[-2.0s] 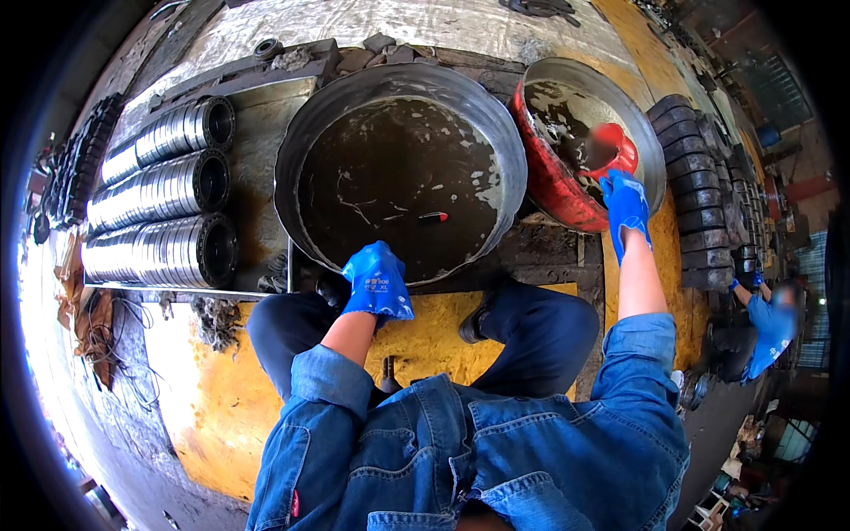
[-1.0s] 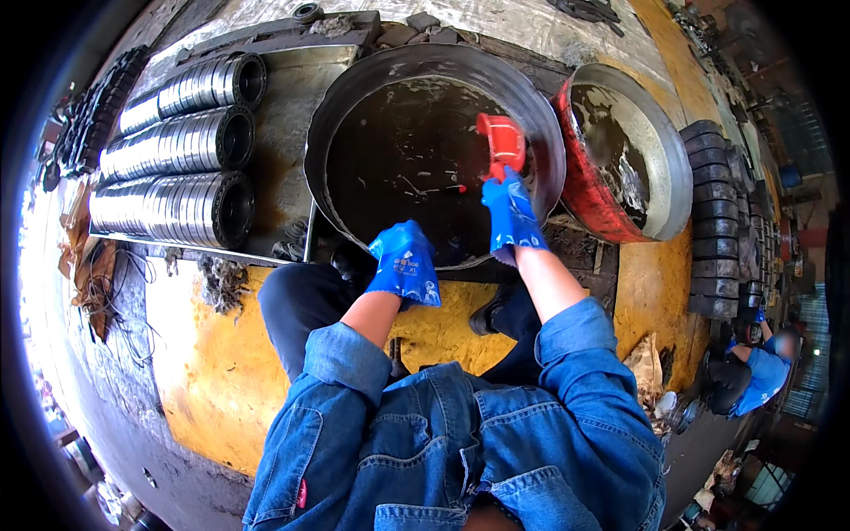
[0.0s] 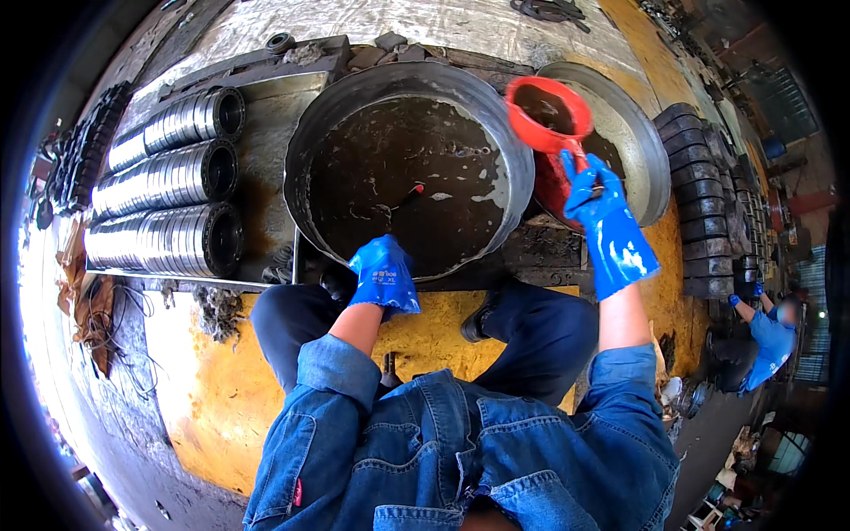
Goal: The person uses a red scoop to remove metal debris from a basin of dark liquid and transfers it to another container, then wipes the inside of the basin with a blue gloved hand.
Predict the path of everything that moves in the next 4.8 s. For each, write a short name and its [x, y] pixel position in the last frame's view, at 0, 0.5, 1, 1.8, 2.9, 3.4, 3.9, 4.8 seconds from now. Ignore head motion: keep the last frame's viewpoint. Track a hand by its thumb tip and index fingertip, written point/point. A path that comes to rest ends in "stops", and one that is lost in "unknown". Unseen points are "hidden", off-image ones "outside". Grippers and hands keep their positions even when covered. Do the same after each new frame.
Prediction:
red plastic scoop: [549, 114] [633, 159] [501, 118] [394, 199] [620, 151] [483, 134] [424, 180] [569, 121]
right hand: [592, 161]/[577, 151] [626, 190]/[637, 177] [529, 163]/[533, 147] [443, 204]/[430, 209] [623, 194]/[633, 178] [506, 172]/[512, 157] [435, 212]/[432, 206] [598, 158]/[588, 152]

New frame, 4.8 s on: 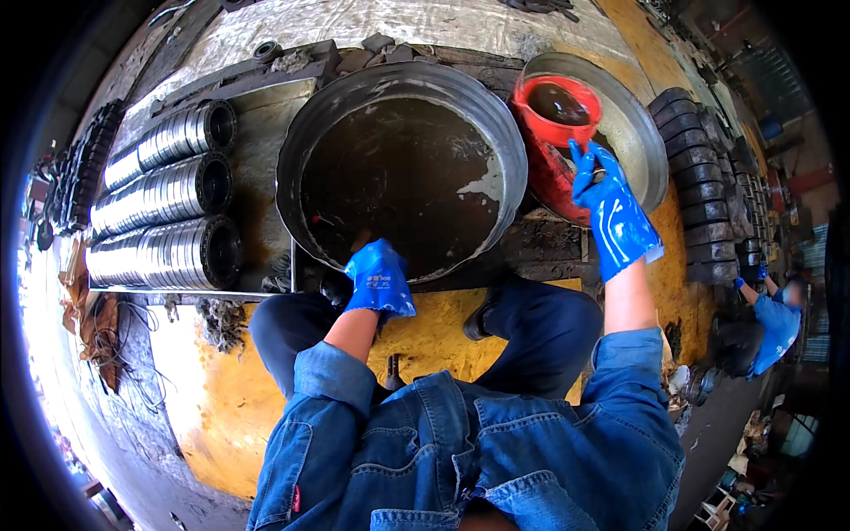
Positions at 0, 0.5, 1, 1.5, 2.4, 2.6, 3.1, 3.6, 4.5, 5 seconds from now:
red plastic scoop: [556, 110] [602, 133] [455, 137] [403, 187] [580, 114] [611, 147] [542, 97] [460, 152] [505, 106] [636, 150]
right hand: [589, 146]/[578, 141] [610, 179]/[623, 162] [480, 174]/[488, 155] [425, 212]/[422, 208] [611, 154]/[605, 147] [614, 170]/[617, 162] [571, 160]/[579, 140] [457, 195]/[466, 182] [558, 151]/[538, 146] [611, 175]/[624, 165]

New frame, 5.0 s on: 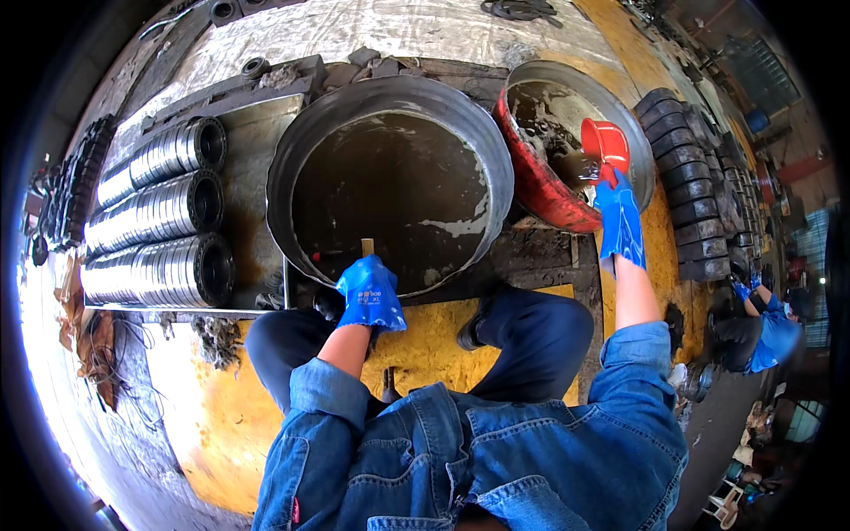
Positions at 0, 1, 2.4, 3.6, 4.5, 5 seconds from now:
red plastic scoop: [604, 147] [391, 190] [585, 154] [387, 186] [416, 212] [427, 189]
large grey metal basin: [389, 187] [389, 187] [389, 187] [389, 187] [355, 195] [370, 190]
left hand: [373, 283]/[368, 280] [376, 282]/[369, 276] [370, 280]/[366, 280] [319, 301]/[325, 290] [345, 282]/[358, 273] [349, 285]/[360, 279]
right hand: [581, 174]/[593, 163] [397, 223]/[399, 214] [587, 197]/[601, 181] [401, 207]/[403, 191] [347, 259]/[352, 254] [410, 242]/[419, 235]

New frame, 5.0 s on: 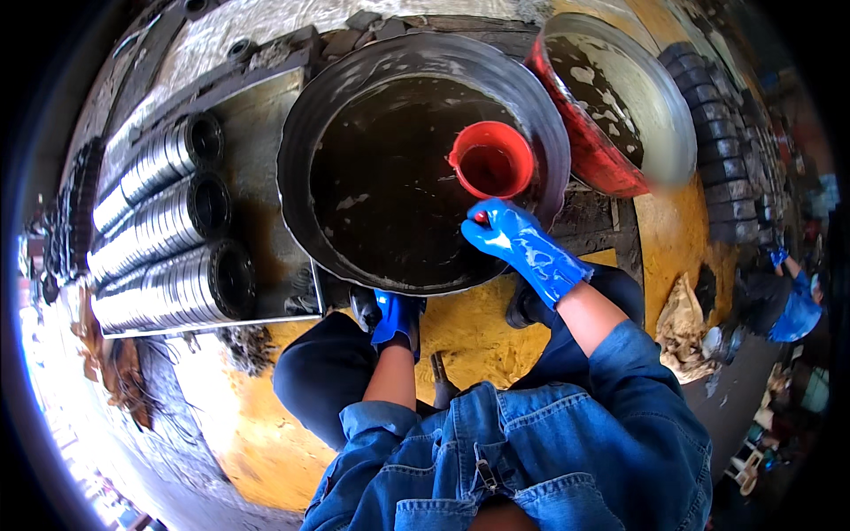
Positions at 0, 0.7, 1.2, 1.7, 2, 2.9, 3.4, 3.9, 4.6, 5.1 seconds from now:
red plastic scoop: [491, 162] [483, 142] stops
large grey metal basin: [424, 165] [423, 163] [421, 170] [423, 182] [424, 186] [425, 184] [428, 176] [415, 173] [390, 147] [383, 142]
left hand: [399, 268]/[409, 259] [407, 286]/[408, 279] unknown
right hand: [474, 224]/[483, 214] [554, 149]/[555, 154] [556, 141]/[556, 145] [563, 155]/[560, 164] [566, 154]/[566, 157] [565, 157]/[567, 160] [564, 160]/[566, 166] [554, 188]/[551, 193] [523, 218]/[525, 227] [550, 204]/[560, 197]

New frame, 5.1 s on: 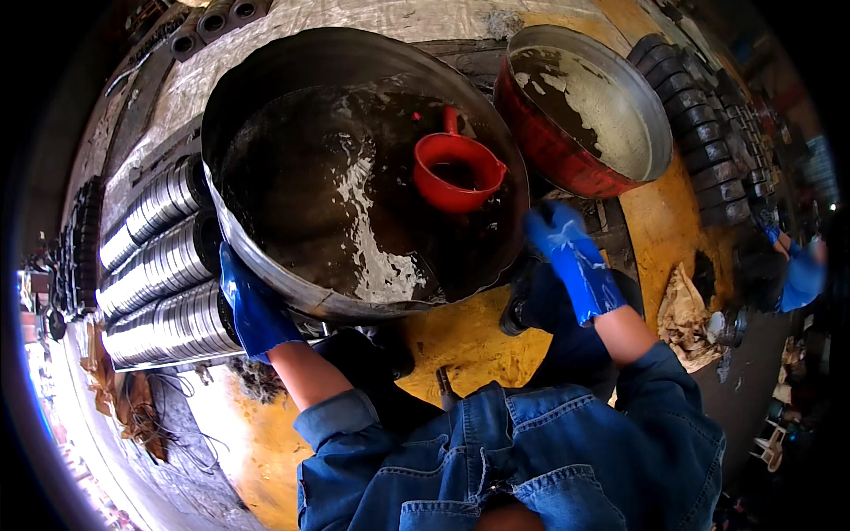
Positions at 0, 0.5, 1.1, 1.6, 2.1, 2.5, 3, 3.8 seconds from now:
brush with red-tipped handle: [426, 121] [424, 98] [402, 107] [271, 161] [401, 82] [368, 100] [313, 73] [312, 211]
right hand: [523, 213]/[534, 206] [421, 110]/[438, 105] [403, 122]/[412, 119] [290, 162]/[277, 154] [391, 96]/[389, 99] [363, 112]/[369, 115] [294, 92]/[284, 88] [301, 203]/[283, 193]

